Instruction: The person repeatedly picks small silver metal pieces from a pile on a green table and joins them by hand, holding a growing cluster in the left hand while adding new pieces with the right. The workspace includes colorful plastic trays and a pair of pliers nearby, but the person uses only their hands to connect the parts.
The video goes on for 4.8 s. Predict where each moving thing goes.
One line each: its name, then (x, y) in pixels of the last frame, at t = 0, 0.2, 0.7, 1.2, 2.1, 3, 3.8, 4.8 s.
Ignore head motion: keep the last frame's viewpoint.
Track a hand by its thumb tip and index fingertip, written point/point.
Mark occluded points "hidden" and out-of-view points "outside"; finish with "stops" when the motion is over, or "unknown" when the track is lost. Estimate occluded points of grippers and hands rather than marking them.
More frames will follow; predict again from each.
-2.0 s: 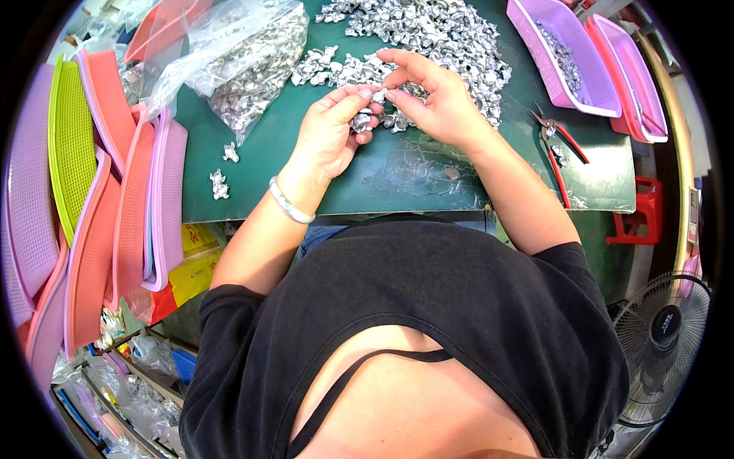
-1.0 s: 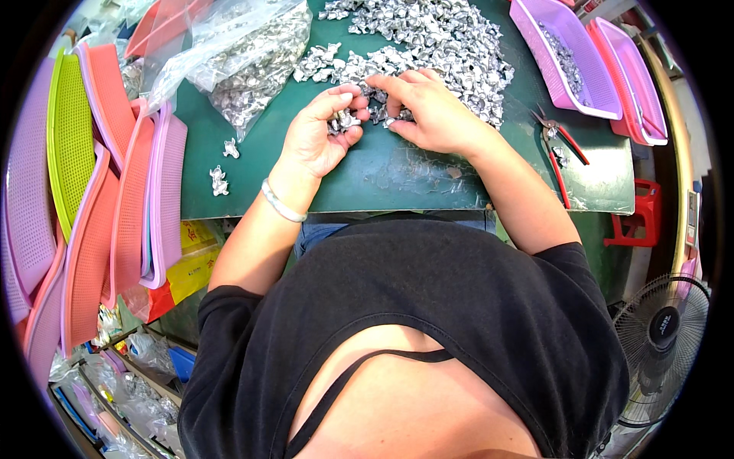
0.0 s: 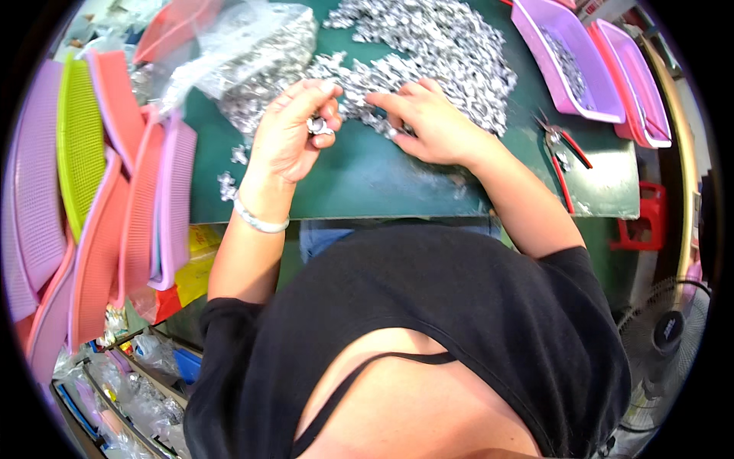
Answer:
cluster of silver metal pieces: (318, 125) (190, 50) hidden hidden hidden hidden hidden hidden
cluster of silver metal pieces: hidden hidden hidden (388, 97) (357, 113) (348, 126) (346, 121) (345, 137)
left hand: (327, 86)/(333, 92) (176, 8)/(189, 6) (293, 36)/(289, 30) (372, 93)/(380, 112) (348, 105)/(349, 115) (355, 107)/(361, 119) (337, 107)/(341, 115) (355, 111)/(362, 122)
right hand: (404, 133)/(373, 99) (407, 128)/(379, 96) (403, 104)/(395, 59) (405, 102)/(393, 59) (404, 115)/(380, 88) (395, 123)/(371, 91) (390, 122)/(368, 100) (390, 130)/(370, 104)

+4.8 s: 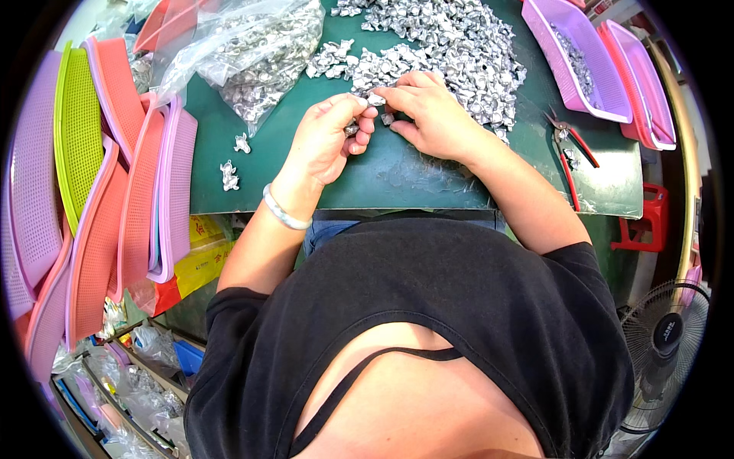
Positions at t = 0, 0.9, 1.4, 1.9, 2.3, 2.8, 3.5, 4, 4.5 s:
cluster of silver metal pieces: (352, 127) (367, 137) (356, 131) (351, 131) (434, 90) (531, 57) (408, 77) (375, 90) (375, 91)
small silver metal piece: hidden hidden hidden hidden hidden hidden (414, 97) (384, 110) (386, 107)
left hand: (363, 101)/(369, 113) (379, 107)/(383, 113) (365, 101)/(374, 114) (362, 99)/(369, 109) (485, 31)/(483, 45) (526, 15)/(552, 49) (375, 45)/(428, 47) (343, 64)/(393, 57) (372, 103)/(384, 58)
right hand: (397, 121)/(377, 94) (401, 102)/(384, 71) (405, 114)/(384, 91) (420, 120)/(396, 101) (414, 124)/(397, 116) (410, 111)/(394, 102) (425, 123)/(405, 118) (425, 97)/(413, 86) (422, 111)/(414, 78)

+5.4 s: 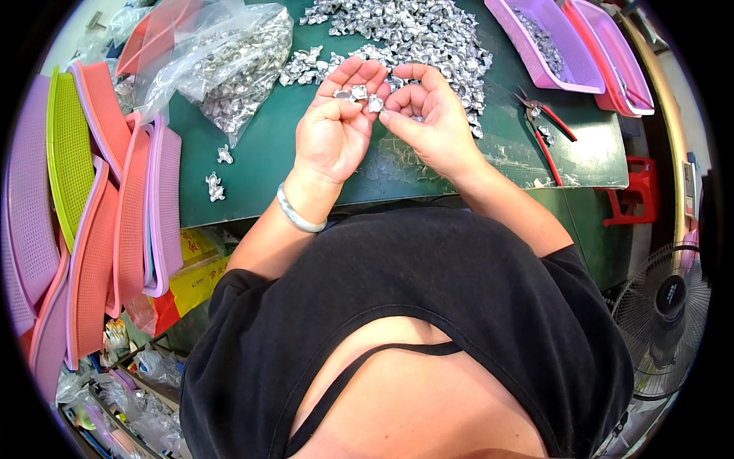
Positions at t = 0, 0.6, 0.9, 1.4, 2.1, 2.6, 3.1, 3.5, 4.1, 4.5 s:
cluster of silver metal pieces: (352, 94) (358, 104) (361, 109) (357, 113) (367, 146) (364, 144) (361, 142) (355, 139) (352, 146) (369, 148)
small silver metal piece: (375, 104) (497, 28) hidden hidden hidden hidden hidden hidden hidden hidden
small silver metal piece: hidden hidden hidden (444, 95) (394, 110) (389, 112) (385, 114) (379, 112) hidden hidden
left hand: (356, 100)/(357, 61) (342, 84)/(365, 68) (339, 85)/(366, 69) (327, 86)/(372, 73) (378, 112)/(389, 124) (372, 110)/(389, 126) (366, 111)/(379, 126) (358, 109)/(367, 120) (362, 119)/(372, 117) (384, 117)/(395, 118)
right hand: (386, 114)/(396, 77) (505, 39)/(522, 19) (554, 37)/(575, 27) (444, 105)/(418, 56) (403, 121)/(382, 68) (405, 116)/(397, 73) (404, 122)/(392, 77) (423, 111)/(413, 76) (408, 100)/(404, 77) (407, 100)/(395, 81)

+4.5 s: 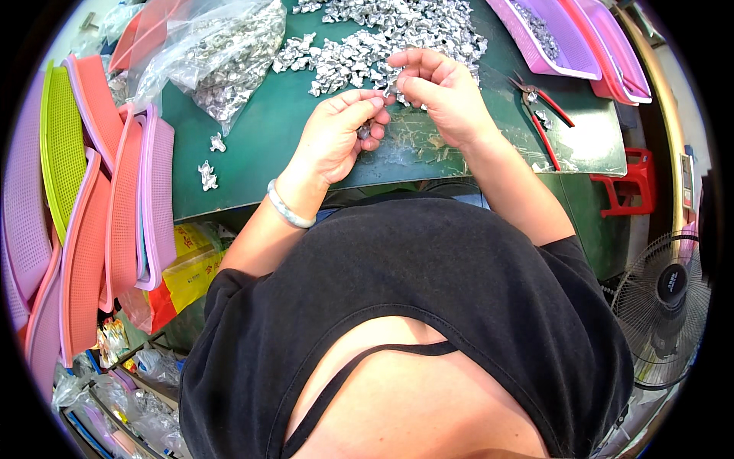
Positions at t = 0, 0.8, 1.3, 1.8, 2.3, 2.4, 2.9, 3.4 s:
cluster of silver metal pieces: (364, 131) (356, 129) (354, 125) (348, 121) (350, 127) (351, 128) stops
small silver metal piece: (392, 88) (382, 93) (380, 94) (369, 97) hidden hidden hidden hidden
left hand: (379, 100)/(389, 101) (367, 92)/(375, 108) (365, 91)/(373, 107) (351, 93)/(357, 101) (355, 101)/(361, 99) (356, 102)/(362, 100) (367, 99)/(376, 109) (364, 98)/(371, 110)
right hand: (401, 82)/(389, 64) (396, 94)/(385, 78) (399, 96)/(385, 78) (414, 99)/(398, 73) (411, 97)/(393, 75) (409, 95)/(392, 73) (402, 100)/(386, 73) (392, 107)/(375, 77)

